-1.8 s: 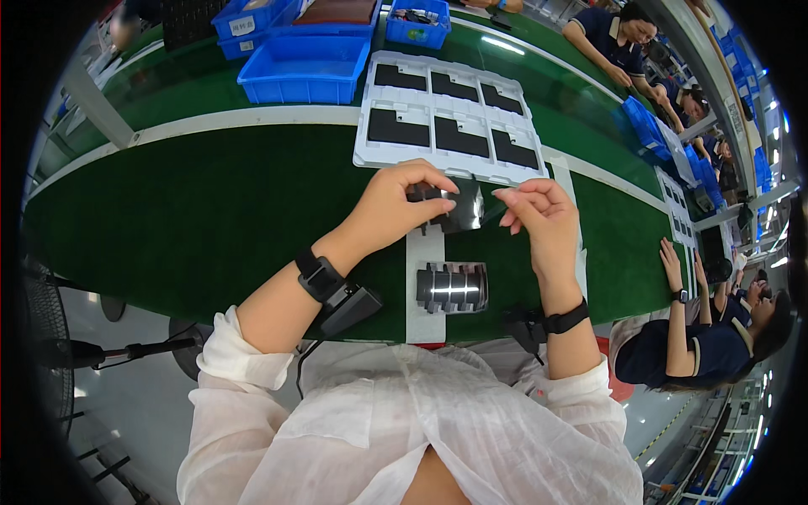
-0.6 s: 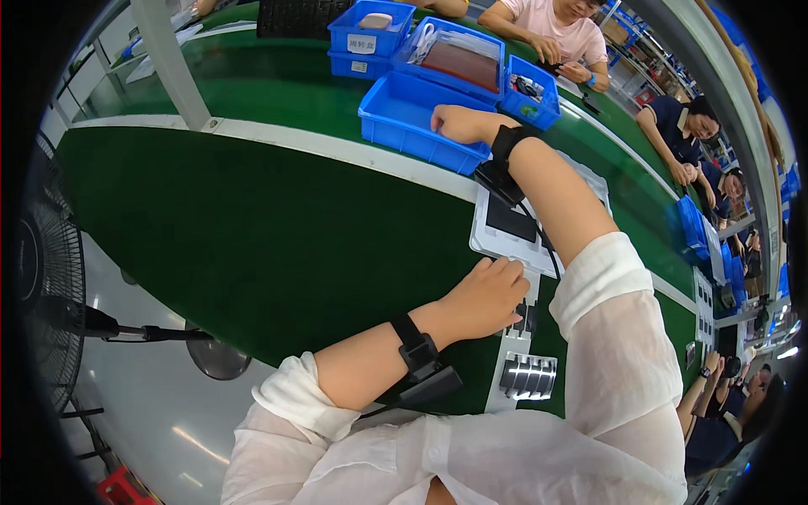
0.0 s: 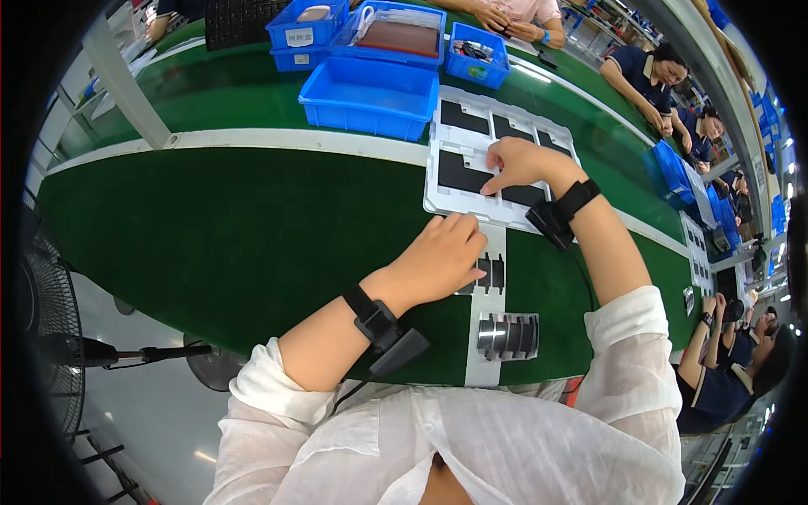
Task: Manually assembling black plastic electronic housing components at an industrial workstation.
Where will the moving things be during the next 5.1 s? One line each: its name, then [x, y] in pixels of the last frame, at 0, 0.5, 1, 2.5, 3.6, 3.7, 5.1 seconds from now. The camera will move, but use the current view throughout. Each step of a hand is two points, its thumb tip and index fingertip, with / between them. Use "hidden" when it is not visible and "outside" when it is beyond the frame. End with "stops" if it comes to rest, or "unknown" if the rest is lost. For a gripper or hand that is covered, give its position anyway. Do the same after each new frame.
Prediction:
black L-shaped battery-like component: [462, 175] [495, 177] [517, 255] [509, 257] [512, 268] [512, 267] [536, 253]
clear sheet of black adhesive strips: [484, 273] [475, 274] [470, 273] [497, 283] stops
left hand: [478, 275]/[481, 248] [467, 275]/[475, 241] [462, 278]/[475, 239] [486, 253]/[495, 222] [496, 244]/[512, 250] [495, 242]/[512, 248] [499, 248]/[501, 183]
right hand: [487, 189]/[497, 167] [507, 185]/[513, 181] [539, 247]/[526, 252] [529, 253]/[509, 251] [533, 259]/[509, 264] [534, 257]/[509, 262] [572, 254]/[538, 249]

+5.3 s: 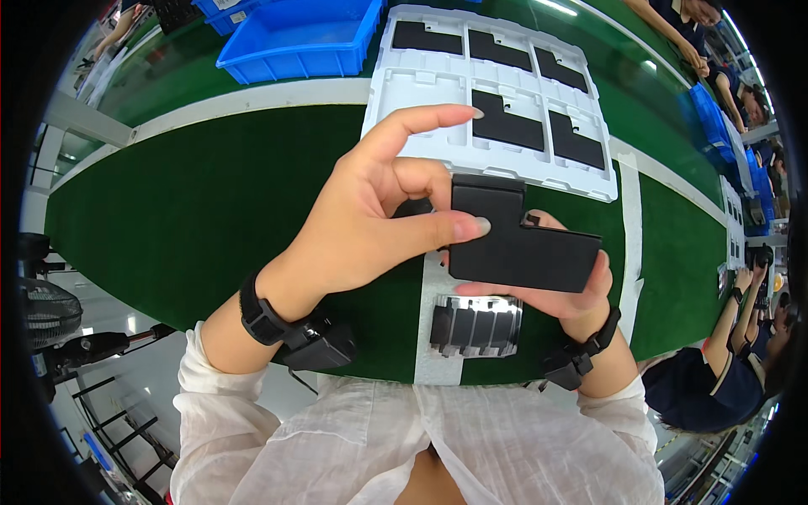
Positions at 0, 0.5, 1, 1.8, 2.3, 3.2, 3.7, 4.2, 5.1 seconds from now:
black L-shaped battery-like component: [511, 246] [552, 206] [518, 228] [528, 229] [511, 241] [501, 261] stops
clear sheet of black adhesive strips: [419, 212] [432, 227] [430, 228] [430, 228] [433, 222] [432, 226] hidden hidden hidden
left hand: [468, 226]/[463, 117] [415, 265]/[441, 214] [444, 207]/[470, 161] [427, 215]/[451, 178] [422, 256]/[439, 198] [429, 269]/[454, 214] unknown
right hand: [615, 245]/[504, 223] [621, 189]/[516, 175] [596, 190]/[482, 202] [601, 193]/[492, 197] [516, 305]/[506, 222] [507, 315]/[493, 252] stops

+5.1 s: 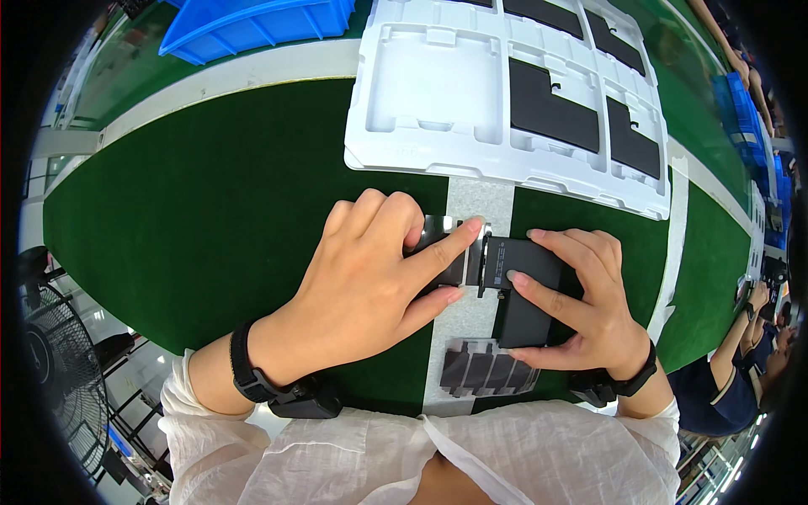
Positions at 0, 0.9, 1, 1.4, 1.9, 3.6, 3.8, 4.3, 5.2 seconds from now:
black L-shaped battery-like component: [528, 287] [527, 285] [528, 285] [528, 287] [602, 296] [533, 255] [517, 243] [527, 302] [522, 310]
clear sheet of black adhesive strips: hidden [456, 260] [462, 258] [453, 257] [454, 292] [474, 340] stops
right hand: [529, 345]/[521, 282] [526, 343]/[523, 275] [527, 343]/[524, 273] [526, 344]/[523, 278] [606, 382]/[596, 259] [628, 226]/[506, 214] [613, 223]/[515, 213] [617, 233]/[544, 239] [571, 299]/[570, 293]

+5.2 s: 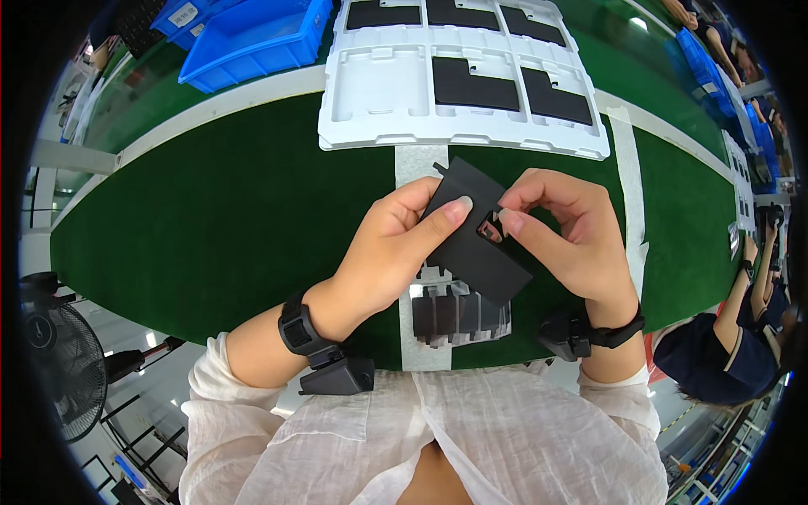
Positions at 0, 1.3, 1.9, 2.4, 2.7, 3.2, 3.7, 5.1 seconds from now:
black L-shaped battery-like component: [470, 240] [458, 248] [454, 246] [455, 254] [455, 262] [442, 283] [409, 219] [472, 237]
left hand: [458, 201]/[477, 198] [459, 215]/[456, 199] [447, 227]/[448, 206] [456, 226]/[459, 204] [452, 242]/[462, 219] [465, 281]/[451, 259] [405, 180]/[406, 162] [469, 198]/[498, 147]
right hand: [509, 220]/[507, 216] [496, 224]/[495, 225] [491, 232]/[495, 233] [470, 252]/[488, 237] [470, 272]/[490, 250] [458, 293]/[431, 164] [501, 279]/[488, 110] [505, 194]/[488, 195]

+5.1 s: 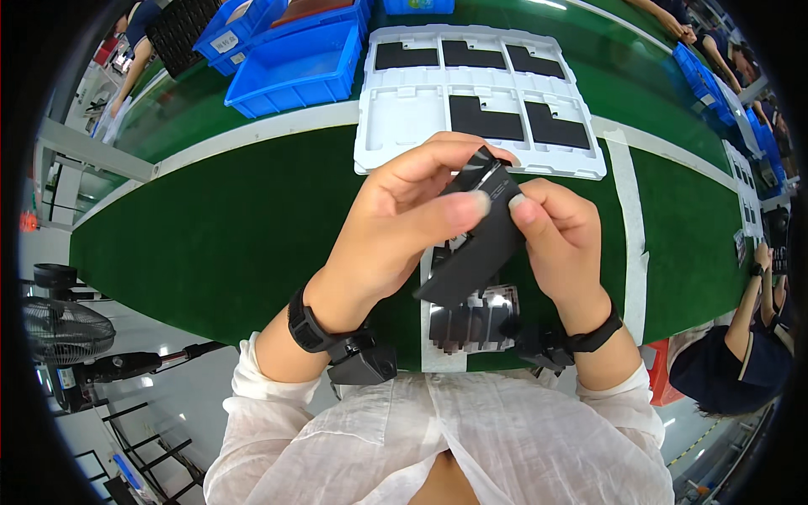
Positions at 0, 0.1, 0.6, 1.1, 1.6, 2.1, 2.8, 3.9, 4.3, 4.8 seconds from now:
black L-shaped battery-like component: [481, 237] [482, 248] [456, 247] [464, 260] [465, 258] [472, 248] [475, 226] [469, 214] [503, 270] [440, 184]
left hand: [475, 197]/[498, 166] [412, 200]/[498, 168] [447, 366]/[495, 184] [446, 365]/[501, 209] [445, 365]/[500, 209] [464, 337]/[505, 198] [470, 324]/[474, 139] [488, 292]/[478, 157] [452, 249]/[453, 139] [405, 173]/[392, 130]
right hand: [507, 204]/[494, 208] [508, 202]/[484, 216] [512, 212]/[507, 206] [516, 230]/[522, 224] [515, 227]/[523, 222] [511, 221]/[523, 218] [504, 197]/[471, 204] [486, 193]/[471, 209] [478, 218]/[473, 264] [505, 166]/[482, 177]

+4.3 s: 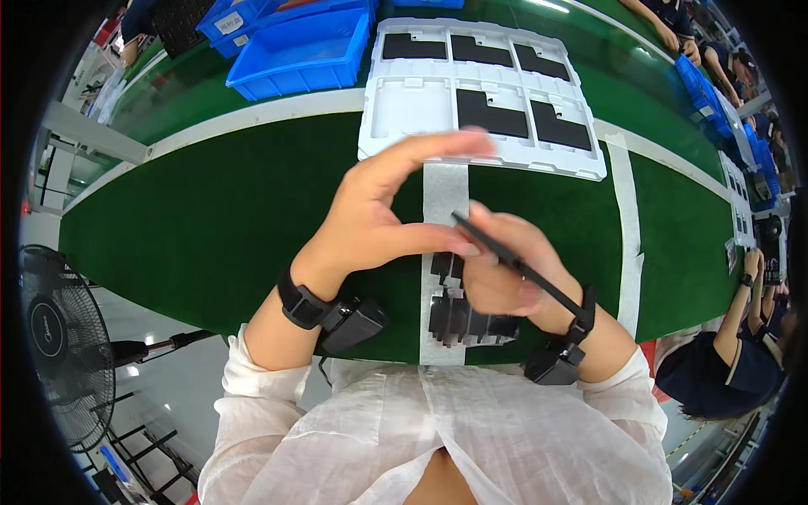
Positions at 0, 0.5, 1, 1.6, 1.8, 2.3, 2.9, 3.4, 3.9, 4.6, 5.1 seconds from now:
black L-shaped battery-like component: [515, 263] [450, 174] [431, 168] [455, 129] [433, 122] [419, 104] [414, 110] stops
clear sheet of black adhesive strips: [447, 266] [447, 266] [447, 266] [447, 266] [457, 254] [478, 228] [498, 231] [501, 236] [440, 219] [429, 210] [416, 242]
left hand: [464, 240]/[474, 128] [415, 160]/[404, 116] [422, 168]/[417, 118] [477, 280]/[491, 250] [491, 290]/[511, 249] [492, 283]/[506, 243] [489, 283]/[506, 240] [483, 228]/[486, 177] [457, 208]/[458, 153] [436, 200]/[433, 156] [434, 227]/[426, 174]
right hand: [490, 209]/[484, 256] [516, 160]/[491, 170] [482, 162]/[469, 161] [501, 137]/[491, 142] [482, 127]/[474, 132] [453, 97]/[458, 115] [546, 202]/[554, 185] [528, 255]/[522, 207] [500, 217]/[511, 199] [507, 199]/[518, 192] [339, 28]/[358, 8]

